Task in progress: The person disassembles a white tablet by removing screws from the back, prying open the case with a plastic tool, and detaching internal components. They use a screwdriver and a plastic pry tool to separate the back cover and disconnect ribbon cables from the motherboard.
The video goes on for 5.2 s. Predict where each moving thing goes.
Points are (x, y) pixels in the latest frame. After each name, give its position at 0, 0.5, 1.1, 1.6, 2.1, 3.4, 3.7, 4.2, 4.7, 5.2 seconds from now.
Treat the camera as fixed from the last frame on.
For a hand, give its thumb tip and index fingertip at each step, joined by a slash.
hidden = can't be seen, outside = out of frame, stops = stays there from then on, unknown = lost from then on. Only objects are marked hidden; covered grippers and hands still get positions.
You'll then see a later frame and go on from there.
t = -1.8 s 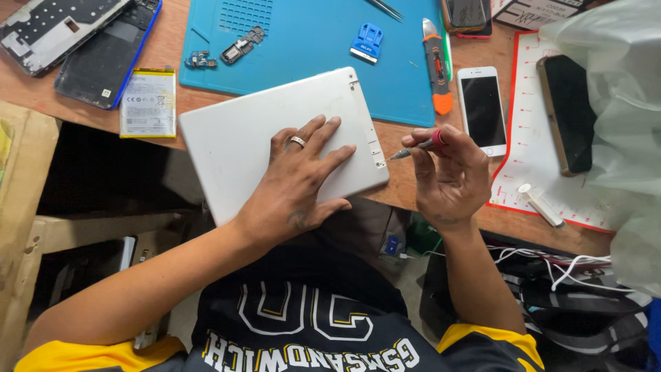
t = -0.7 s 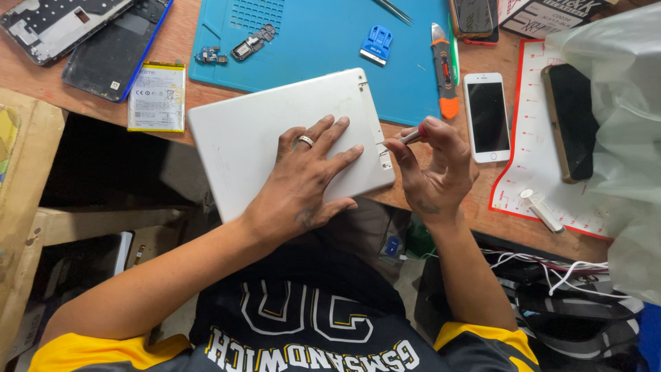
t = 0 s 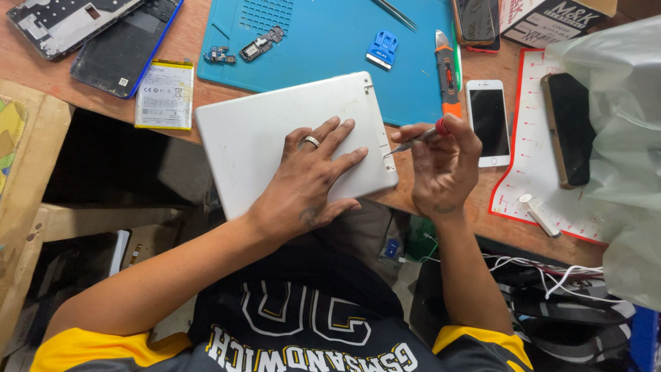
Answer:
red-capped precision screwdriver: (416, 139) (414, 146) (417, 140) (420, 139) (435, 138) (450, 137) (436, 138) (435, 142) (431, 150) (426, 149)
left hand: (357, 212)/(362, 152) (359, 212)/(365, 151) (358, 212)/(364, 151) (359, 212)/(363, 152) (376, 170)/(377, 147) (308, 21)/(303, 2) (362, 177)/(370, 128) (363, 190)/(372, 132) stops
right hand: (411, 142)/(446, 116) (401, 157)/(443, 131) (408, 152)/(449, 121) (406, 143)/(456, 114) (427, 142)/(482, 119) (436, 140)/(493, 121) (425, 140)/(473, 114) (420, 144)/(462, 123) (411, 152)/(463, 135) (410, 156)/(444, 131)

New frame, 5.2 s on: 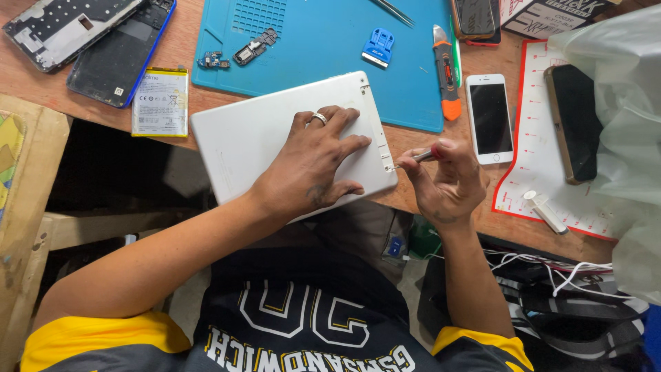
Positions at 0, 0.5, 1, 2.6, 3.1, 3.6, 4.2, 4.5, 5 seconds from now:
white tablet: (294, 150) (293, 150) (294, 150) (293, 151) (300, 154) (300, 154) (303, 150) (305, 151) (317, 164)
red-capped precision screwdriver: (421, 156) (427, 155) (428, 152) (448, 150) (447, 141) (449, 133) (426, 128) (431, 133) (435, 135)
left hand: (359, 198)/(364, 141) (359, 197)/(365, 140) (359, 197)/(364, 140) (381, 164)/(378, 163) unknown
right hand: (405, 163)/(437, 139) (415, 160)/(455, 137) (417, 166)/(457, 138) (450, 153)/(507, 135) (442, 145)/(496, 125) (437, 142)/(480, 117) (426, 135)/(433, 110) (422, 137)/(433, 113) (389, 162)/(412, 131)

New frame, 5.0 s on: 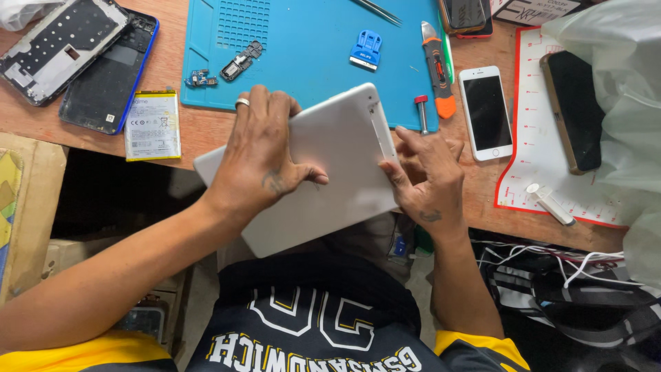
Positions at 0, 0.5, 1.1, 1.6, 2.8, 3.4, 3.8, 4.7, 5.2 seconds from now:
white tablet: (305, 174) (309, 189) (295, 196) (302, 189) (327, 172) (318, 176) stops
black and orange pry tool: (437, 69) (437, 69) (437, 69) (437, 69) (437, 69) (437, 69) (437, 69) (473, 85) (422, 121)
left hand: (334, 183)/(293, 118) (322, 172)/(297, 141) (276, 168)/(277, 167) (295, 173)/(261, 108) (309, 95)/(297, 83) (309, 99)/(297, 74) (243, 190)/(231, 181) (265, 197)/(265, 189) (269, 197)/(282, 201)
right hand: (378, 165)/(399, 132) (378, 170)/(386, 145) (408, 177)/(427, 151) (308, 279)/(330, 248) (352, 258)/(342, 253) (367, 252)/(339, 258) (452, 168)/(460, 149) (483, 92)/(506, 89) (416, 125)/(426, 109)

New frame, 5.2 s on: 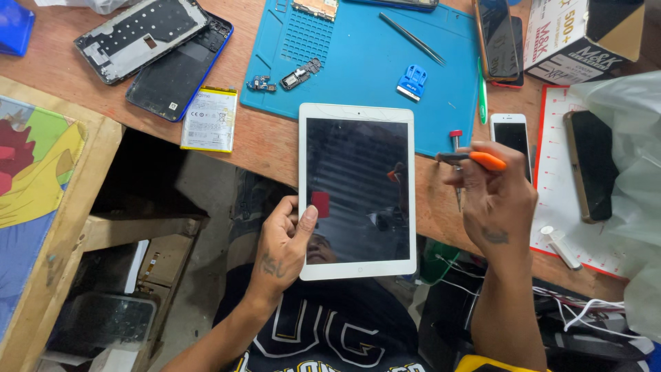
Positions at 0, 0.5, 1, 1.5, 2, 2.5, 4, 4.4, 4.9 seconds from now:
white tablet: (358, 191) (363, 175) (364, 202) (350, 227) stops
black and orange pry tool: (470, 159) (527, 139) (574, 152) (465, 169) (461, 167) (452, 173) (500, 174) (489, 167) (489, 175)
left hand: (314, 206)/(320, 212) (331, 190)/(320, 204) (311, 213)/(310, 221) (308, 237)/(301, 235) stops
right hand: (464, 162)/(475, 149) (482, 120)/(507, 104) (535, 155)/(525, 129) (418, 182)/(425, 164) (413, 183)/(418, 169) (403, 183)/(407, 168) (450, 195)/(455, 177) (448, 190)/(450, 173) (440, 194)/(445, 178)

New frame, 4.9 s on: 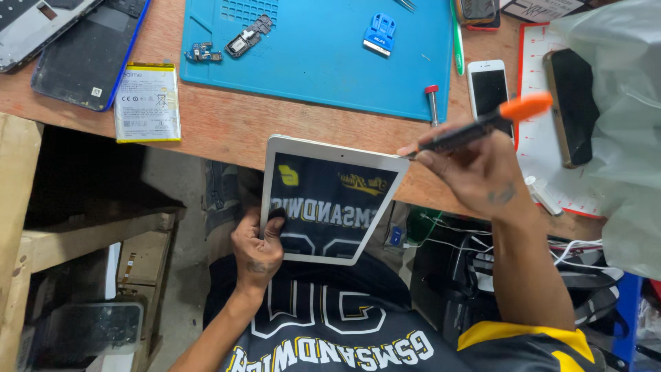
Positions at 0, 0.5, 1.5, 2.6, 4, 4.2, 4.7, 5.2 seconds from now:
black and orange pry tool: (471, 132) (466, 137) (462, 130) (467, 148) (414, 95) (404, 97) (406, 103) (403, 135)
right hand: (419, 159)/(423, 141) (418, 162)/(421, 143) (414, 159)/(419, 140) (409, 159)/(416, 144) (378, 128)/(380, 118) (370, 125)/(371, 117) (359, 137)/(363, 123) (353, 147)/(361, 131)

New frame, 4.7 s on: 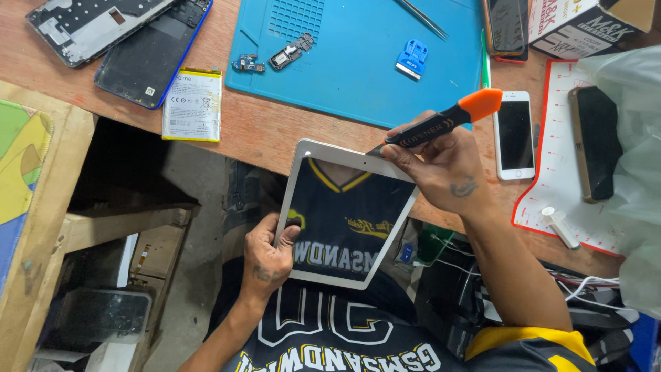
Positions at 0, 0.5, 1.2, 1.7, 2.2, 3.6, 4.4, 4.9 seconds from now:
black and orange pry tool: (434, 126) (429, 156) (402, 106) (401, 162) (376, 94) (375, 101) (358, 159) (357, 88)
left hand: (302, 225)/(297, 227) (303, 225)/(298, 228) (303, 226)/(298, 229) (304, 227)/(299, 229) (303, 227)/(298, 234) (300, 224)/(294, 236) (300, 223)/(291, 238) (293, 220)/(284, 235)
right hand: (386, 153)/(390, 141) (379, 163)/(388, 148) (360, 141)/(366, 135) (355, 162)/(364, 147) (337, 134)/(344, 127) (340, 132)/(350, 125) (320, 148)/(335, 139) (315, 125)/(334, 120)

